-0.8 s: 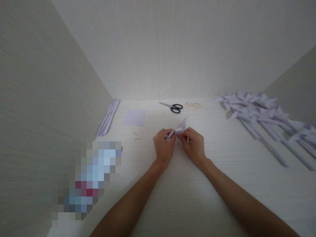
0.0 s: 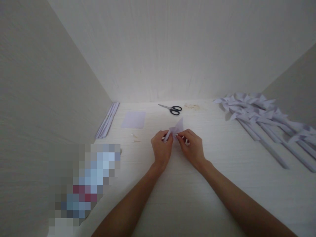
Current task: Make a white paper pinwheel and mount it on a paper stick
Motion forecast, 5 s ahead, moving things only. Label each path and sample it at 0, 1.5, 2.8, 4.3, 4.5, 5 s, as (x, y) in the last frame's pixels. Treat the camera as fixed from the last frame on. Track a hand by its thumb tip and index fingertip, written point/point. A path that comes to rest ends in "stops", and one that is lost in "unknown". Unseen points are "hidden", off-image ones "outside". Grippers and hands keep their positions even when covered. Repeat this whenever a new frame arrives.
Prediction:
white paper pinwheel head: (176, 132) (176, 132) (176, 131) (178, 138) stops
left hand: (171, 134)/(173, 132) (173, 136)/(177, 136) (175, 132)/(175, 132) (180, 136)/(179, 133) (178, 135)/(175, 134) (177, 133)/(176, 132)
right hand: (178, 136)/(177, 138) (181, 133)/(180, 136) (184, 128)/(184, 126) (179, 135)/(177, 134) (179, 136)/(176, 134) (180, 140)/(179, 136)

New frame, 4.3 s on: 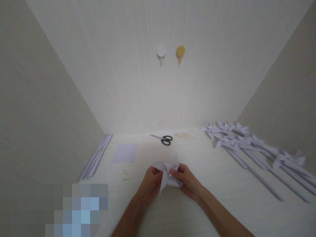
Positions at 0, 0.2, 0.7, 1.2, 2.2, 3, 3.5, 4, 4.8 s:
white paper pinwheel head: (169, 174) (168, 172) (170, 174) (170, 176) (181, 170) (184, 170) (183, 168) (181, 168) (184, 165)
rolled white paper stick: (96, 156) (96, 156) (96, 156) (96, 156) (96, 156) (96, 156) (96, 156) (96, 157) (124, 171)
left hand: (171, 172)/(170, 167) (169, 171)/(167, 168) (168, 168)/(167, 166) (170, 170)/(167, 168) (169, 174)/(166, 179) (111, 159)/(111, 162) (96, 159)/(98, 162) (92, 156)/(94, 157) unknown
right hand: (170, 172)/(168, 169) (170, 172)/(167, 169) (170, 176)/(170, 172) (170, 178)/(169, 174) (180, 173)/(182, 170) (181, 171)/(182, 166) (180, 169)/(181, 164) (178, 170)/(180, 164) (182, 168)/(183, 164)

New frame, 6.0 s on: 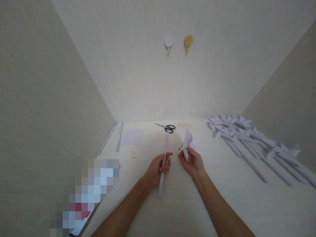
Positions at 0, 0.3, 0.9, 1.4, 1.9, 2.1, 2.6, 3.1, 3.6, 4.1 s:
white paper pinwheel head: (187, 145) (187, 145) (188, 144) (187, 144) (187, 144) (187, 145) (185, 145) (181, 150) stops
rolled white paper stick: (163, 165) (160, 163) (165, 164) (166, 163) (166, 167) (159, 172) (158, 176) (159, 183) (158, 181) (159, 180)
left hand: (167, 155)/(173, 154) (164, 154)/(170, 154) (169, 158)/(174, 153) (168, 157)/(172, 153) (170, 159)/(171, 156) (166, 153)/(173, 150) (162, 149)/(169, 154) (170, 153)/(174, 155) (168, 152)/(173, 146) (169, 153)/(174, 147)
right hand: (186, 147)/(187, 146) (186, 147)/(187, 145) (186, 147)/(188, 145) (186, 147)/(188, 146) (186, 147)/(188, 145) (185, 147)/(186, 146) (184, 148)/(186, 145) (181, 152)/(181, 149) stops

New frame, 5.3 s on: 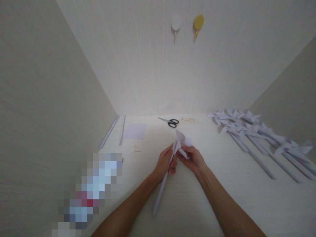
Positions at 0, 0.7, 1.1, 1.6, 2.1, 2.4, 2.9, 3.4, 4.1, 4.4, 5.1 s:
white paper pinwheel head: (181, 144) (181, 144) (180, 144) (181, 143) (180, 144) (180, 143) (179, 143) (180, 143) (163, 134) stops
rolled white paper stick: (164, 178) (165, 178) (165, 179) (168, 178) (170, 179) (169, 180) (171, 182) (174, 182) (171, 171) (175, 170) (176, 169)
left hand: (175, 148)/(179, 142) (175, 149)/(179, 143) (176, 149)/(179, 143) (176, 148)/(180, 143) (179, 150)/(183, 148) (179, 148)/(181, 148) (178, 148)/(175, 152) (179, 147)/(175, 151) (165, 139)/(164, 144) stops
right hand: (182, 145)/(182, 144) (181, 146)/(183, 145) (181, 146)/(182, 145) (182, 145)/(183, 144) (182, 145)/(182, 145) (181, 145)/(182, 146) (181, 145)/(181, 144) (182, 144)/(182, 144) (186, 159)/(186, 158) (184, 181)/(190, 172) (181, 185)/(183, 191)

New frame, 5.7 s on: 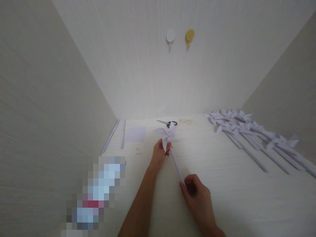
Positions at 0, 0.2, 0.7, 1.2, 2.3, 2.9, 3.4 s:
white paper pinwheel head: (167, 136) (167, 136) (167, 136) (167, 136) (168, 135) (175, 138) (175, 135)
left hand: (172, 143)/(169, 145) (172, 143)/(169, 145) (172, 143)/(169, 145) (171, 143)/(169, 145) (178, 153)/(175, 151) (182, 157)/(179, 156) (181, 157)/(180, 153)
right hand: (182, 182)/(185, 186) (182, 183)/(185, 186) (181, 183)/(183, 184) (181, 183)/(183, 183) (189, 172)/(190, 168) (185, 154)/(189, 143) (186, 157)/(188, 150)

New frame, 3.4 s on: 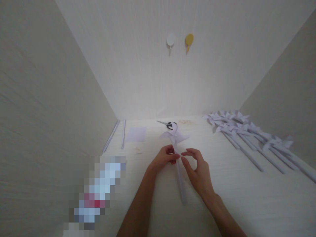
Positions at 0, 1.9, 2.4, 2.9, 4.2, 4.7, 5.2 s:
white paper pinwheel head: (174, 135) (171, 133) (170, 135) (173, 135) (262, 142) (257, 143) (257, 143)
rolled white paper stick: (179, 170) (178, 167) (182, 165) (190, 161) (298, 168) (281, 162) (281, 162)
left hand: (180, 156)/(179, 153) (179, 153)/(174, 152) (180, 155)/(176, 152) (180, 151)/(177, 150) (176, 148)/(175, 150) (176, 147)/(173, 150) (172, 144)/(169, 147)

